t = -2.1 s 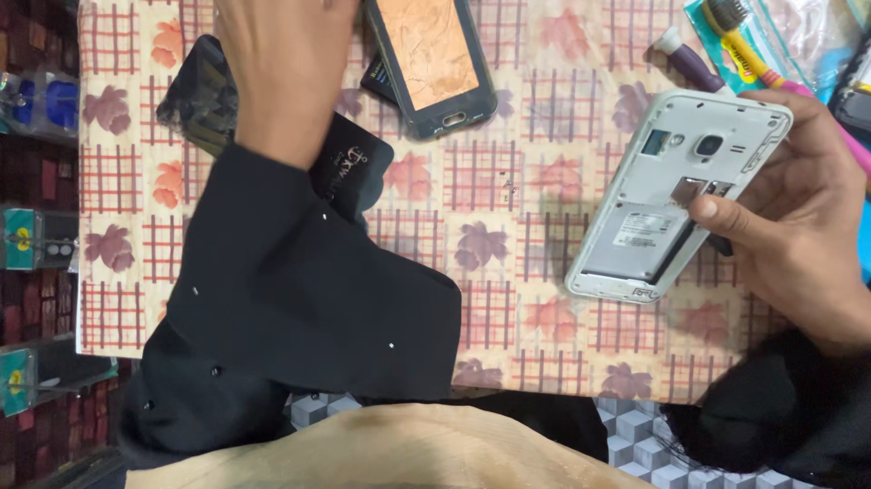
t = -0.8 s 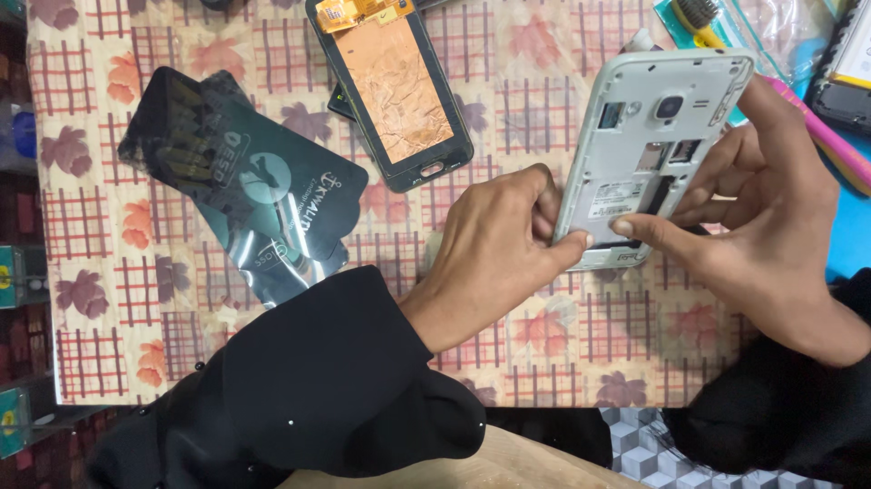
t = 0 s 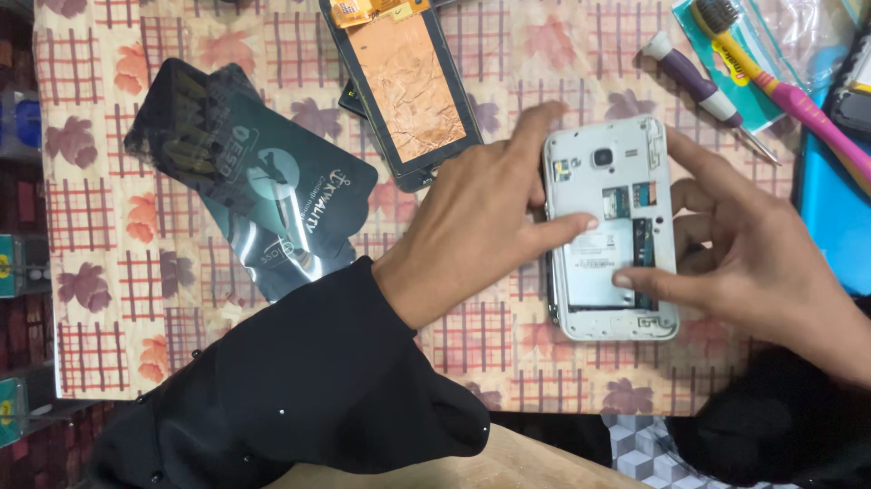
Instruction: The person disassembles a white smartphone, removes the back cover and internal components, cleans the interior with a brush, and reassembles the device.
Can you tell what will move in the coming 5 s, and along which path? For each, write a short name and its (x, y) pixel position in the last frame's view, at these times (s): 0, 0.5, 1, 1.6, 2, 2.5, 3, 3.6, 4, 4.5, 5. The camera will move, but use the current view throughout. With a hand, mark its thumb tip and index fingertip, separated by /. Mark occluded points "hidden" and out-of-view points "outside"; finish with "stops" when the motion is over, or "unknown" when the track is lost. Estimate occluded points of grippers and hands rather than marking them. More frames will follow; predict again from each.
white phone back housing: (611, 228) (604, 232) (568, 142) (424, 39) (384, 32) stops
blue main circuit board: hidden hidden (587, 183) (587, 183) (587, 183) (587, 183) (587, 183) (587, 183) (587, 183) (590, 177) (602, 165)
L-shaped blue circuit board: hidden hidden (612, 319) (612, 319) (612, 319) (612, 319) (574, 314) (575, 318) (611, 315) (592, 314) (589, 313)
left hand: (588, 225)/(555, 102) (576, 235)/(566, 125) (516, 149)/(475, 62) (441, 65)/(410, 55) (556, 187)/(556, 142) (563, 186)/(566, 148) (564, 292)/(582, 164) (568, 286)/(583, 163) (565, 238)/(558, 129) (570, 225)/(564, 135) (568, 180)/(569, 146)
right hand: (629, 271)/(673, 128) (672, 204)/(680, 135) (675, 209)/(674, 148) (678, 187)/(681, 139) (636, 191)/(631, 134) (641, 194)/(636, 144) (604, 325)/(592, 297) (604, 325)/(589, 298) (635, 334)/(618, 284) (627, 335)/(615, 298) (644, 318)/(606, 303)

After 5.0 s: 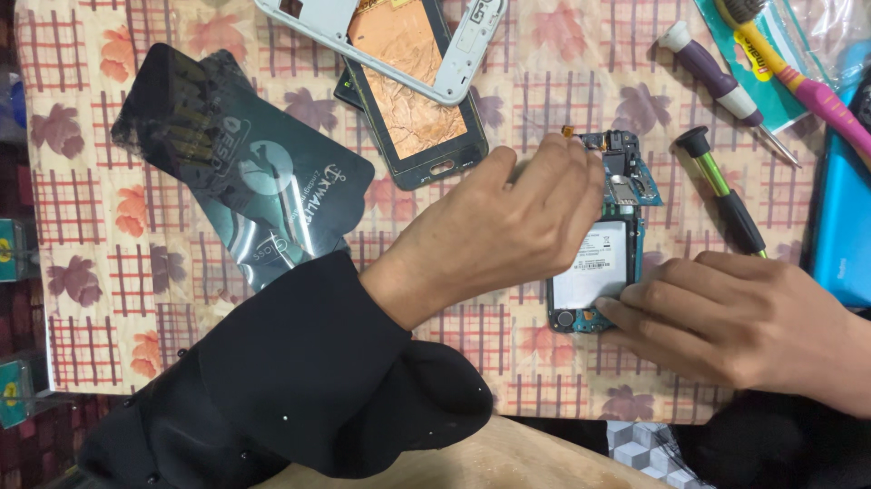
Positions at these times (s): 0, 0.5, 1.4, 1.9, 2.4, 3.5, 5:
blue main circuit board: (615, 170) (620, 143) (665, 158) (692, 143) (692, 159) (714, 142) (724, 139)
L-shaped blue circuit board: (593, 321) (600, 324) (645, 262) (678, 231) (710, 281) stops
green and black screwdriver: (725, 198) (725, 198) (725, 198) (725, 198) (747, 161) (840, 203) (867, 194)
left hand: (578, 184)/(580, 149) (573, 164)/(573, 134) (620, 177)/(633, 132) (631, 151)/(659, 115) (662, 185)/(689, 116) (642, 237)/(687, 148) (548, 240)/(573, 120)
right hand: (651, 327)/(612, 310) (644, 330)/(621, 323) (694, 294)/(683, 265) (726, 265)/(697, 232) (751, 240)/(714, 203) (810, 209)/(818, 155) (850, 198)/(833, 177)

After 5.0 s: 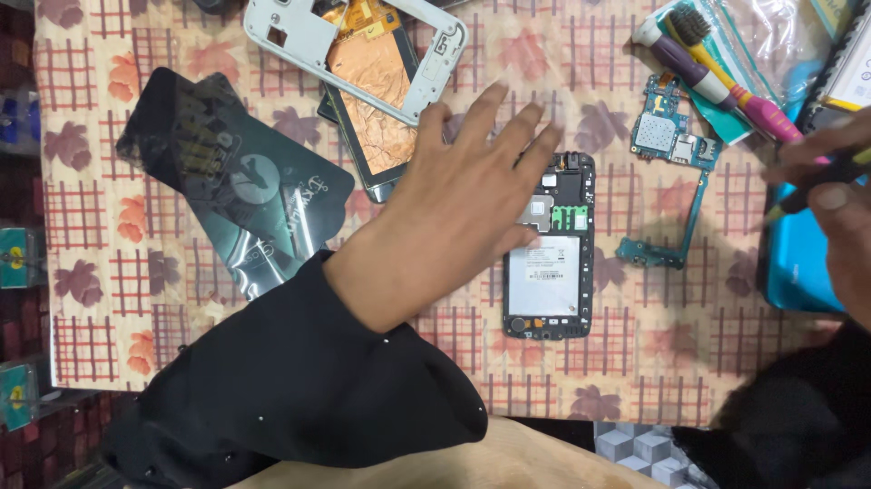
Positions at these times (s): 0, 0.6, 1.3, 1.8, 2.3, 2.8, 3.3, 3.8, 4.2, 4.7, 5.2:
pink and yellow toothbrush: (757, 111) (757, 111) (757, 111) (766, 114) (859, 76) (672, 210) (692, 211) (756, 213) (736, 227) (743, 252) (696, 307)
green and black screwdriver: (817, 183) (768, 241) (851, 219) (689, 324) (689, 324) (689, 324) (689, 324) (689, 324) (689, 324) (689, 324) (671, 314)
left hand: (533, 238)/(551, 125) (534, 283)/(555, 171) (549, 279)/(557, 174) (578, 294)/(594, 208) (622, 409)/(669, 321) (616, 432)/(648, 349) (620, 373)/(659, 347) (615, 371)/(653, 350) (598, 359)/(652, 332) (625, 412)/(665, 340) (636, 453)/(631, 417)
right hand: (817, 193)/(801, 175) (752, 250)/(784, 214) (792, 184)/(823, 133) (793, 155)/(819, 125) (862, 115)/(853, 88) (696, 225)/(670, 191) (714, 240)/(688, 200) (752, 262)/(718, 228) (746, 248)/(712, 210) (701, 290)/(682, 222) (678, 342)/(646, 268)

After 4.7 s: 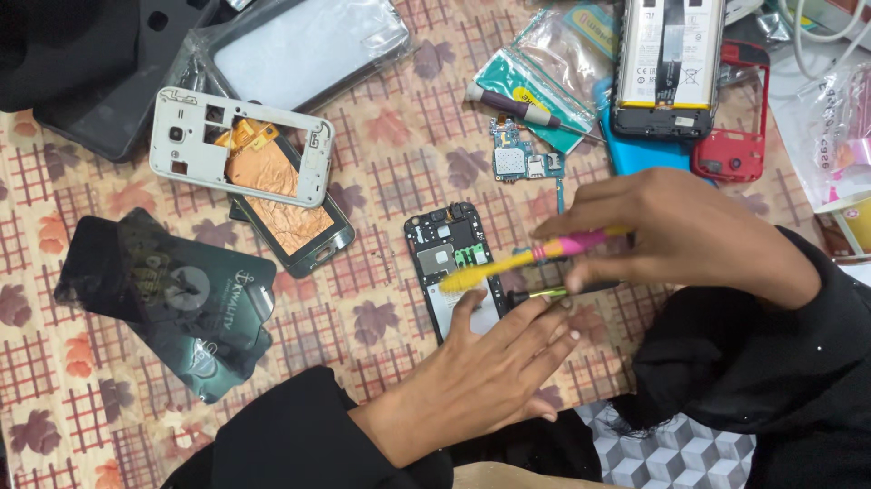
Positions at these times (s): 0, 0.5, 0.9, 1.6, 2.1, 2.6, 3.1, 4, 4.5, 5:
pink and yellow toothbrush: (558, 249) (555, 298) (664, 120) (550, 294) (558, 284) (548, 242) (532, 238) (487, 260) (498, 281) (621, 238)
green and black screwdriver: (558, 292) (557, 311) (654, 190) (604, 170) stops
left hand: (553, 409)/(564, 334) (519, 441)/(506, 410) (423, 295)/(410, 284) (430, 309)/(416, 225) (438, 334)/(437, 235) (439, 341)/(443, 236) (441, 342)/(432, 203) (442, 344)/(428, 193) (441, 338)/(431, 191) (446, 340)/(434, 198)
right hand: (576, 283)/(545, 231) (579, 332)/(536, 275) (629, 190)/(647, 143) (594, 307)/(561, 280) (608, 306)/(584, 289) (580, 260)/(573, 246) (577, 243)/(573, 222) (543, 262)/(541, 240) (562, 259)/(561, 246) (660, 222)/(652, 200)

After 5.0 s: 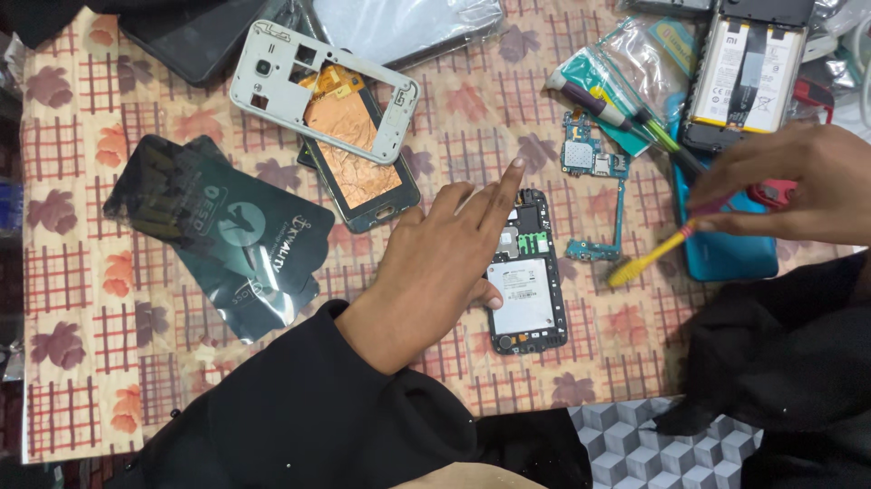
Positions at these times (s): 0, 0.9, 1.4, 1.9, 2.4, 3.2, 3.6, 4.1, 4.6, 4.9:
blue main circuit board: (592, 149) (588, 179) (551, 231) (529, 233) (521, 228) (521, 224) (516, 222) (518, 217) stops
L-shaped blue circuit board: (602, 251) (602, 251) (602, 251) (602, 251) (602, 251) (602, 251) (602, 251) (602, 251) (578, 215) (532, 308)
left hand: (492, 310)/(513, 167) (498, 311)/(514, 161) (500, 307)/(519, 141) (500, 307)/(517, 146) (494, 260)/(495, 179) (470, 229)/(487, 187) (504, 245)/(488, 190) (502, 232)/(491, 182) (508, 229)/(503, 177) (501, 228)/(501, 174)
right hand: (708, 231)/(702, 210) (602, 209)/(610, 170) (562, 251)/(566, 213) (533, 264)/(543, 223) (536, 265)/(548, 226) (542, 267)/(551, 227) (559, 245)/(557, 226) (615, 273)/(601, 246) (614, 290)/(602, 263) (587, 389)/(580, 353)

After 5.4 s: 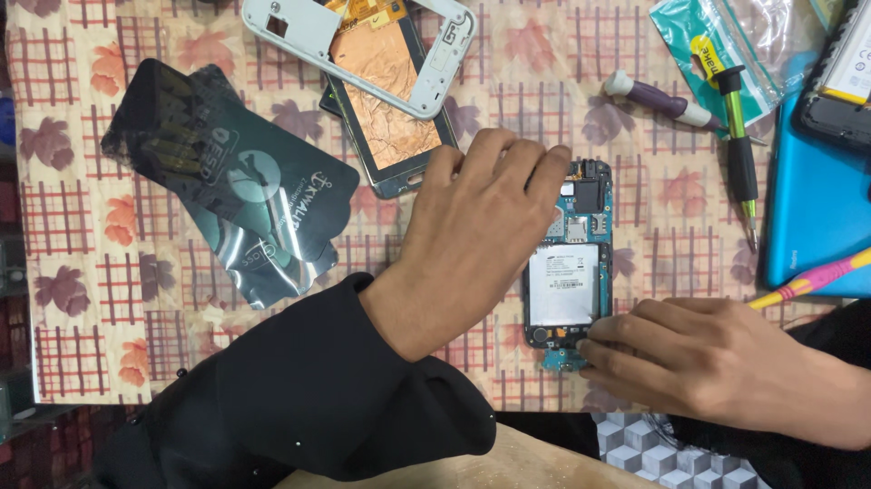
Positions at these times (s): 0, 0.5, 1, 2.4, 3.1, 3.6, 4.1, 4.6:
L-shaped blue circuit board: (573, 359) (577, 343) (569, 339) (568, 331) (560, 332) (563, 329) (569, 325) (578, 316)
left hand: (531, 211)/(556, 145) (513, 207)/(553, 135) (509, 206)/(550, 130) (551, 352)/(574, 188) (561, 330)/(570, 193) (560, 338)/(571, 193) (562, 347)/(571, 197) (568, 343)/(577, 195)
right hand: (611, 386)/(596, 348) (623, 369)/(604, 337) (627, 358)/(600, 336) (618, 353)/(603, 330) (622, 357)/(593, 340) stops

